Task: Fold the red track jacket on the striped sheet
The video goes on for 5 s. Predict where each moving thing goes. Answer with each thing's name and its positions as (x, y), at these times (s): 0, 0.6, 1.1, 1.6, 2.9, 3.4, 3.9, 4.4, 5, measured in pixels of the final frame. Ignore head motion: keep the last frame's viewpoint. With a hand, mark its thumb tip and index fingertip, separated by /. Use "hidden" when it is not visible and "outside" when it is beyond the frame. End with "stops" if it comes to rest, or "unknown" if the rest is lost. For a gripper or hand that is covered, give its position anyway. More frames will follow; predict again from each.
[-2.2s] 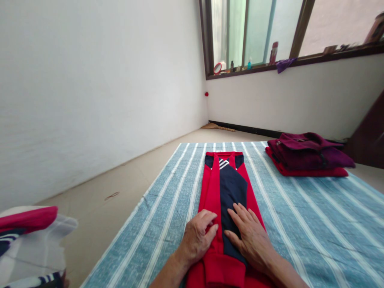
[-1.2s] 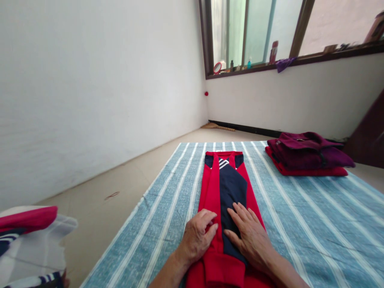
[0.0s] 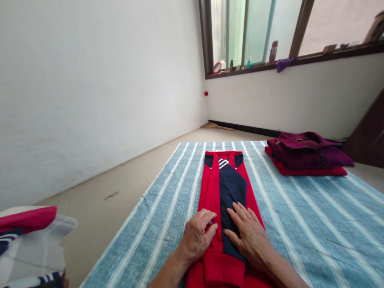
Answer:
left hand: (214, 225)/(219, 220) (214, 225)/(219, 219) (214, 224)/(219, 219) (214, 225)/(219, 219) (215, 224)/(219, 219) (215, 225)/(219, 219) (215, 225)/(219, 219) (216, 225)/(219, 220) (222, 242)/(222, 224)

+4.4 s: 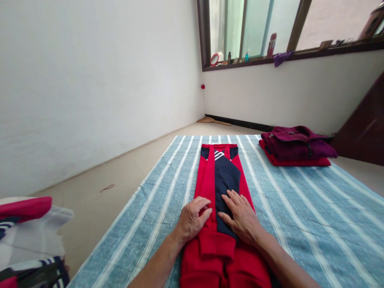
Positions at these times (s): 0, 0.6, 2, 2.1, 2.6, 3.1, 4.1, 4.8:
left hand: (210, 210)/(213, 205) (215, 224)/(216, 208) (218, 233)/(219, 211) (218, 232)/(219, 211) (217, 232)/(219, 211) (217, 232)/(218, 212) (218, 236)/(218, 212) (218, 237)/(217, 213)

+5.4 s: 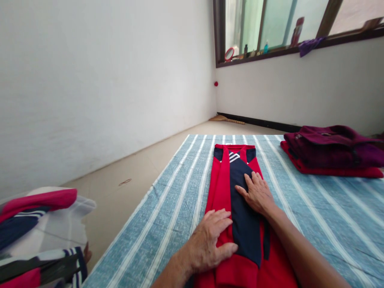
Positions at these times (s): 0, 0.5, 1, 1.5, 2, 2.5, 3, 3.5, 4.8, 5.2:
left hand: (235, 253)/(234, 223) (235, 254)/(235, 223) (235, 252)/(237, 222) (236, 253)/(235, 223) (235, 253)/(236, 223) (235, 252)/(235, 223) (235, 252)/(235, 223) (236, 250)/(237, 231) (235, 249)/(236, 232) (235, 250)/(235, 235)
right hand: (236, 186)/(245, 174) (227, 195)/(235, 178) (220, 202)/(221, 186) unknown

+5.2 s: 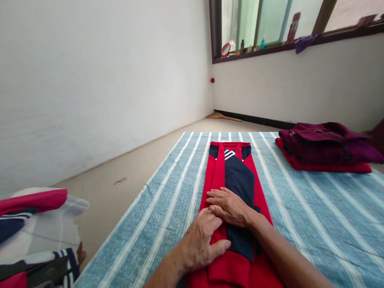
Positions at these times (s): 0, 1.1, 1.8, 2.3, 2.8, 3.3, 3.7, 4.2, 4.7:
right hand: (210, 208)/(204, 207) (210, 209)/(205, 208) (210, 210)/(204, 207) (211, 209)/(205, 208) (221, 229)/(218, 208) stops

